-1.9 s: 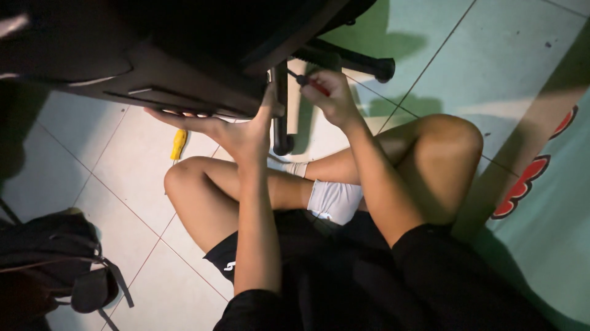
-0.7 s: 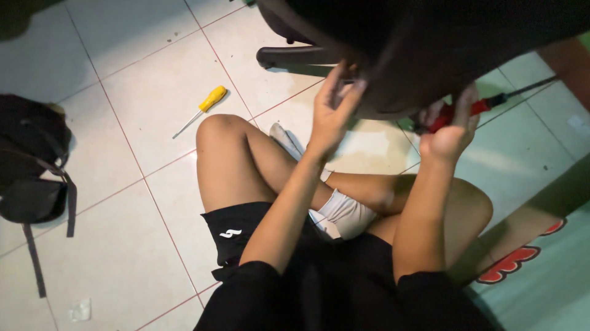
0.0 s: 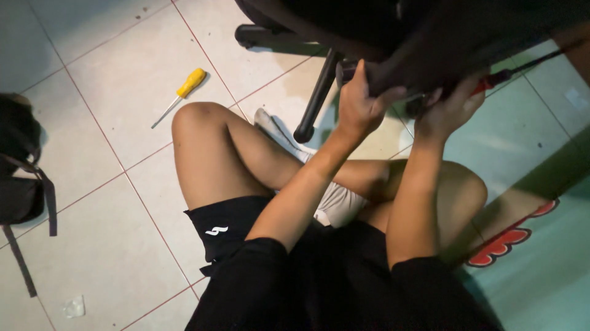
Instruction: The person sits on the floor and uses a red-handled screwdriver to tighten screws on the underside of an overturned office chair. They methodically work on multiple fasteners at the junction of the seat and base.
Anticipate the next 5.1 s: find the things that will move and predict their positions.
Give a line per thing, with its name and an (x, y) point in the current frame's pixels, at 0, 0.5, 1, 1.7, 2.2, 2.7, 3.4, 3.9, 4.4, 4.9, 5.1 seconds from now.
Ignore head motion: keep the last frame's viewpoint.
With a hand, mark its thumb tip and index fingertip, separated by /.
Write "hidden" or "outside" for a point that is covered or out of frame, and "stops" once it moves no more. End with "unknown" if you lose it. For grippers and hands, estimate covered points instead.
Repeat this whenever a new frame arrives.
red-handled screwdriver: (493, 80) (482, 80) (445, 97) (415, 98) (419, 105) (421, 101) (422, 97) (422, 88) (425, 79) (420, 80) (418, 84)
black office chair: (424, 39) (415, 40) (398, 31) (398, 44) (389, 38) (376, 35) (396, 39) (403, 34) (398, 29) stops
left hand: (404, 88)/(381, 67) (401, 88)/(374, 54) (357, 83)/(333, 55) (410, 70)/(314, 40) (383, 69)/(306, 23) (356, 62)/(296, 9) (399, 71)/(326, 32) (426, 71)/(335, 34) (430, 70)/(336, 35) stops
right hand: (476, 76)/(468, 64) (474, 81)/(467, 68) (424, 94)/(431, 77) (413, 108)/(408, 102) (418, 111)/(418, 99) (415, 107)/(425, 90) (417, 104)/(425, 94) (415, 94)/(420, 84) (433, 86)/(425, 81) (426, 85)/(420, 82) (419, 92)/(423, 86)

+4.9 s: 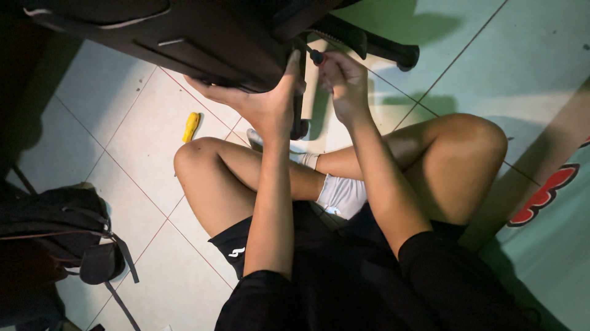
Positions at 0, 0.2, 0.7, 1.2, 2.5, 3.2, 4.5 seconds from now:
black office chair: (230, 37) (230, 37) (229, 37) (230, 36) (234, 28) (232, 24) (231, 22)
right hand: (325, 60)/(319, 60) (322, 70)/(324, 62) (329, 71)/(331, 60) (323, 71)/(324, 60) (334, 70)/(330, 64) (338, 57)/(323, 72) (351, 52)/(334, 71)

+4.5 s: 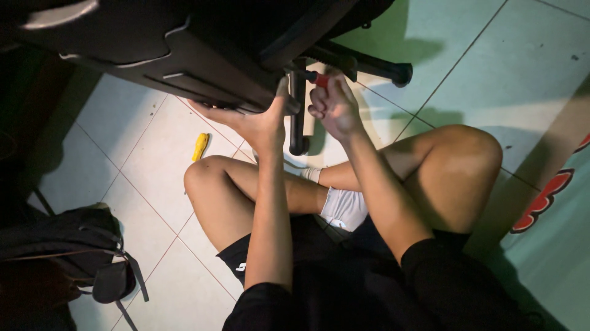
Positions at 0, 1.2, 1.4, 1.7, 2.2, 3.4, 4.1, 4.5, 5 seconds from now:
red-handled screwdriver: (316, 78) (316, 81) (316, 82) (315, 82) (317, 81) (312, 100) (308, 99) (311, 102) (315, 96)
black office chair: (230, 50) (228, 46) (228, 48) (229, 46) (228, 45) (237, 63) (262, 74) stops
left hand: (282, 83)/(188, 96) (280, 81)/(185, 95) (280, 82)/(186, 95) (281, 80)/(186, 95) (284, 80)/(187, 94) (282, 86)/(188, 96) (295, 115)/(237, 117) (314, 115)/(298, 102) (318, 103)/(308, 94)
right hand: (343, 71)/(328, 89) (336, 77)/(323, 91) (335, 75)/(323, 94) (334, 79)/(322, 92) (339, 79)/(324, 83) (329, 98)/(320, 83) (318, 102)/(312, 102) (323, 100)/(318, 92) (336, 95)/(324, 89)

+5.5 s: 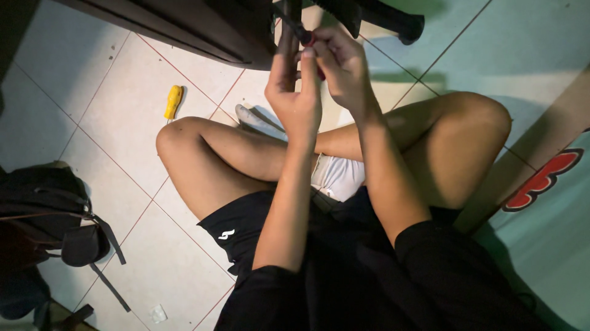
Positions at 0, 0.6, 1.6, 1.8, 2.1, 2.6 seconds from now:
red-handled screwdriver: (307, 40) (308, 49) (280, 110) (276, 110) (274, 108) (269, 113)
left hand: (307, 53)/(292, 27) (287, 36)/(277, 16) (269, 99)/(274, 83) (265, 100)/(272, 85) (262, 99)/(269, 83) (256, 102)/(264, 87)
right hand: (314, 45)/(311, 45) (300, 57)/(310, 35) (285, 4)/(284, 15) (276, 6)/(278, 11) (273, 5)/(269, 6) (279, 0)/(278, 12)

